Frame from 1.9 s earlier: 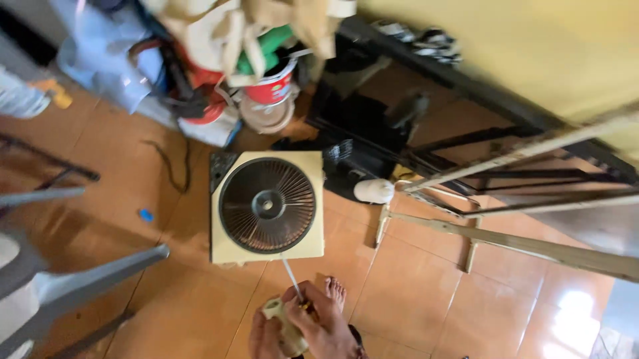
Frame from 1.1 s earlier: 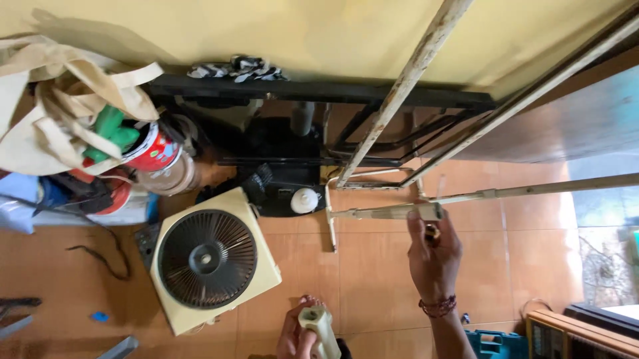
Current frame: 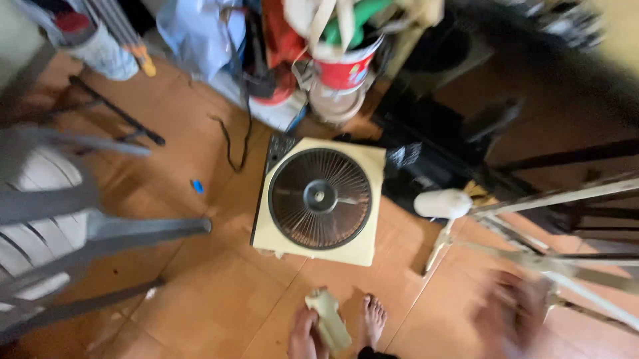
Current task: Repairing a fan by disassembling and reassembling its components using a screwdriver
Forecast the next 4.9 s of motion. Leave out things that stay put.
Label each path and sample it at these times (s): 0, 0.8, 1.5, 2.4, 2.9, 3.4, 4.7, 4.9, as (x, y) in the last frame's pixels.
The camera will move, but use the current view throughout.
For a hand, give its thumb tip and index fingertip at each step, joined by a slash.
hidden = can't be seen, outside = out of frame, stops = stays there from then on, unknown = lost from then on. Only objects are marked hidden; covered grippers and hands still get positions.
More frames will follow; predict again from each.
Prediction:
cream box fan: (319, 199) (318, 204) (287, 228) (318, 207) (304, 226) (306, 232) (315, 228) (310, 232)
cream plastic mounting bracket: (329, 319) (276, 281) (247, 259) (267, 237) (284, 241) (291, 244) (299, 234) (296, 235)
screwdriver with yellow and black handle: hidden hidden (311, 267) (359, 211) (337, 234) (339, 239) (352, 223) (337, 222)
right hand: (523, 278)/(500, 279) (352, 249)/(349, 246) (323, 284)/(316, 264) (352, 247)/(362, 228) (325, 271)/(341, 248) (330, 275)/(346, 256) (331, 257)/(338, 216) (313, 251)/(329, 222)

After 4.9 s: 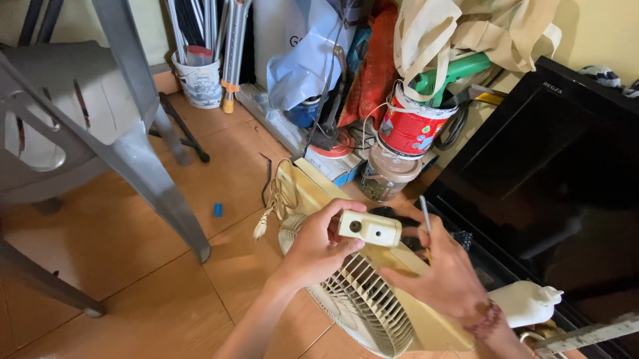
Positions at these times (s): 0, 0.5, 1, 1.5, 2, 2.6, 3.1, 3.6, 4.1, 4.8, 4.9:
cream box fan: (359, 271) (366, 279) (364, 274) (349, 246) (339, 249) (338, 257) (334, 255) (336, 256) (341, 261) (355, 285) (359, 293)
cream plastic mounting bracket: (369, 228) (390, 247) (386, 244) (397, 246) (392, 243) (394, 253) (394, 251) (397, 250) (402, 242) (403, 280) (404, 288)
screwdriver with yellow and black handle: (427, 229) (421, 239) (407, 235) (423, 238) (416, 229) (422, 247) (422, 243) (428, 242) (432, 229) hidden hidden
left hand: (363, 244)/(368, 214) (378, 261)/(377, 211) (340, 230)/(350, 201) (299, 190)/(307, 171) (265, 197)/(273, 193) (276, 183)/(296, 189) (281, 187)/(297, 193) (283, 181)/(300, 198) (261, 185)/(294, 202) (276, 243)/(283, 232) (297, 256)/(290, 245)
right hand: (380, 272)/(411, 233) (382, 265)/(416, 253) (380, 261)/(395, 234) (385, 254)/(401, 236) (384, 255)/(394, 234) (387, 257)/(389, 236) (385, 257)/(422, 260) (386, 256)/(425, 258) (390, 252)/(425, 247) (388, 290)/(429, 287) (389, 294)/(433, 292)

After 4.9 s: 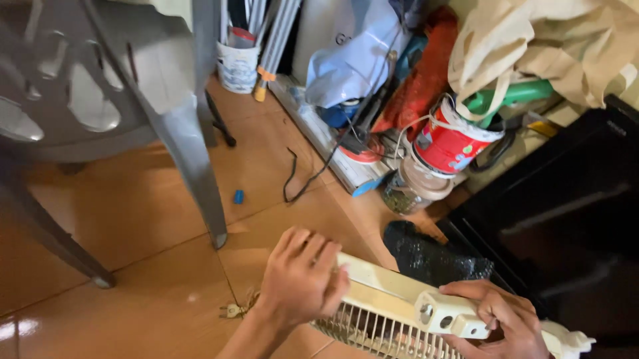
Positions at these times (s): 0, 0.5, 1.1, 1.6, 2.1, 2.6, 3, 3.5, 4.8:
cream box fan: (404, 314) (408, 287) (408, 278) (405, 275) (406, 287) (399, 303) (394, 284) (391, 265) (378, 286)
cream plastic mounting bracket: (452, 317) (451, 279) (454, 267) (452, 254) (449, 273) (402, 346) hidden hidden outside
screwdriver with yellow and black handle: hidden hidden (488, 260) (484, 246) (478, 265) (463, 315) hidden hidden hidden
left hand: (342, 263)/(334, 250) (371, 229)/(353, 222) (328, 227)/(329, 216) (395, 211)/(367, 206) (367, 271)/(359, 229) (342, 315)/(328, 246) (342, 282)/(329, 226) (345, 258)/(329, 210) (330, 277)/(325, 222)
right hand: (434, 320)/(487, 328) (441, 292)/(490, 293) (436, 293)/(460, 247) (434, 287)/(463, 239) (426, 301)/(456, 258) (429, 318)/(467, 319) (426, 304)/(438, 262) (424, 342)/(432, 314) outside

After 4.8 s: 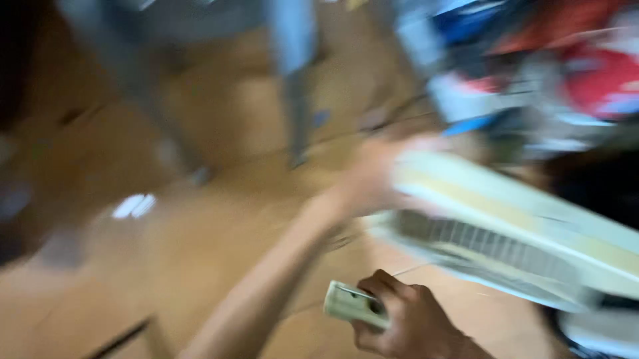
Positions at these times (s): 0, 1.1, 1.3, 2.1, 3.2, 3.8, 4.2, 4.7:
cream box fan: (504, 231) (551, 218) (559, 216) (554, 215) (538, 213) (540, 215) (542, 219) (543, 229)
cream plastic mounting bracket: (356, 304) (615, 168) (620, 167) (578, 181) (572, 190) (629, 203) (627, 204) (618, 223)
screwdriver with yellow and black handle: hidden outside outside outside (620, 190) outside outside outside
left hand: (437, 211)/(443, 146) (600, 210)/(599, 162) outside/(599, 124) (576, 197)/(560, 158) (539, 178)/(599, 151) (556, 192)/(624, 165) (602, 212)/(587, 185) (574, 219)/(622, 186)
right hand: (357, 327)/(365, 296) (634, 182)/(593, 173) (628, 183)/(585, 165) (589, 210)/(605, 167) (550, 225)/(592, 164) (635, 226)/(617, 187) (634, 221)/(609, 188) (602, 241)/(627, 190)

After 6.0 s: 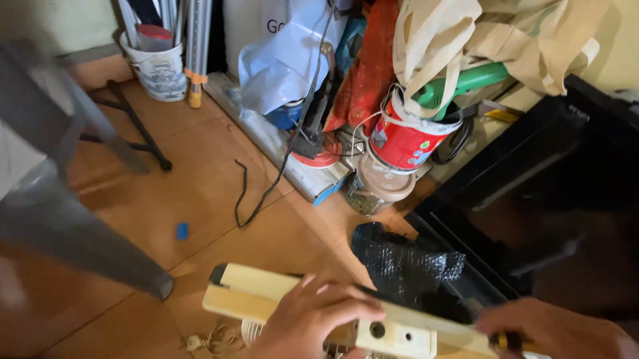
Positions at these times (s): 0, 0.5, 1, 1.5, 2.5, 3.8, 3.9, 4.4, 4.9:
cream box fan: (344, 321) (333, 308) (339, 313) (356, 326) (365, 321) (362, 313) (361, 311) (363, 310) (361, 304)
cream plastic mounting bracket: (394, 336) (391, 323) (383, 320) (389, 324) (381, 299) (399, 290) (393, 290) (395, 290) (395, 284)
screwdriver with yellow and black handle: (494, 341) (442, 308) (406, 315) hidden hidden hidden hidden hidden hidden
left hand: (368, 347)/(381, 315) (370, 339)/(378, 304) (367, 335)/(383, 302) (371, 338)/(385, 302) (376, 312)/(371, 283) (384, 335)/(371, 265) (390, 330)/(364, 258) (402, 321)/(360, 264) (402, 316)/(361, 264)
right hand: (491, 347)/(470, 319) (472, 303)/(435, 297) (416, 309)/(434, 318) (431, 300)/(408, 299) (410, 277)/(422, 287) (413, 277)/(410, 270) (420, 274)/(409, 271) (418, 274)/(413, 272) (420, 282)/(397, 252)

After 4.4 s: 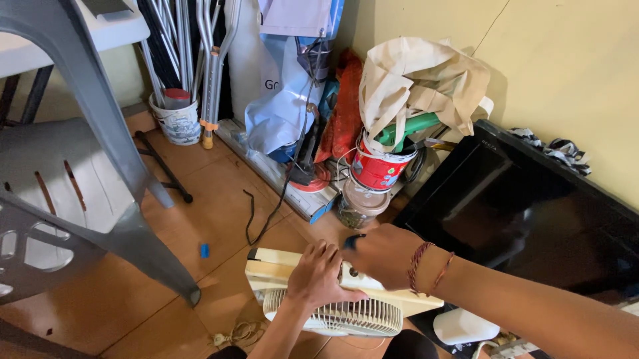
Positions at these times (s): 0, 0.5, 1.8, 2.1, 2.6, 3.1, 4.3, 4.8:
left hand: (366, 297)/(336, 260) (366, 293)/(337, 260) (366, 295)/(356, 253) (362, 288)/(357, 261) (364, 286)/(355, 261) (364, 286)/(358, 259) (361, 287)/(348, 266) (364, 286)/(345, 264)
right hand: (371, 262)/(367, 261) (372, 267)/(356, 248) (368, 259)/(367, 262) (372, 261)/(374, 253) (372, 268)/(373, 259) (364, 266)/(364, 257) (371, 265)/(374, 270) (364, 272)/(369, 269)

